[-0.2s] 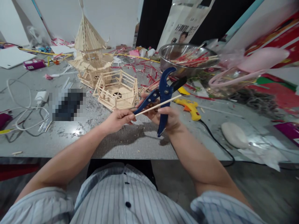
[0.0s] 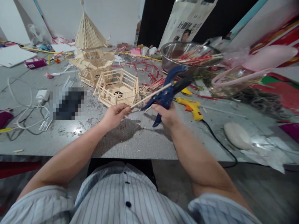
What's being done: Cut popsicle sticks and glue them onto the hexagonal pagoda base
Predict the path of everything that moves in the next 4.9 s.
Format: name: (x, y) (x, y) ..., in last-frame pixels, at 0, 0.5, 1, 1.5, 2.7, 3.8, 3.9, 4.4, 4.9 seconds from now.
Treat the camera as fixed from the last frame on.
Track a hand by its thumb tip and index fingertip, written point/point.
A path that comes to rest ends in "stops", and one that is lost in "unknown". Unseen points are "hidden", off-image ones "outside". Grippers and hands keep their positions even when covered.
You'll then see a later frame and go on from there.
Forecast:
blue cutting pliers: (166, 95) (159, 95) (142, 105) (137, 108) stops
long thin wooden stick: (150, 96) (145, 84) (145, 84) (150, 93) stops
left hand: (132, 109)/(131, 115) (127, 102)/(126, 108) (127, 101)/(125, 107) (129, 107)/(123, 114) (127, 106)/(123, 115) (132, 107)/(125, 115) (133, 108)/(125, 116) (135, 110)/(127, 115) (136, 110)/(128, 113)
right hand: (151, 105)/(150, 101) (148, 105)/(150, 96) (141, 115)/(139, 101) (138, 118)/(136, 105) (140, 118)/(138, 109) (140, 118)/(137, 106) (140, 119)/(137, 106) (140, 119)/(136, 106) (140, 119)/(138, 111)

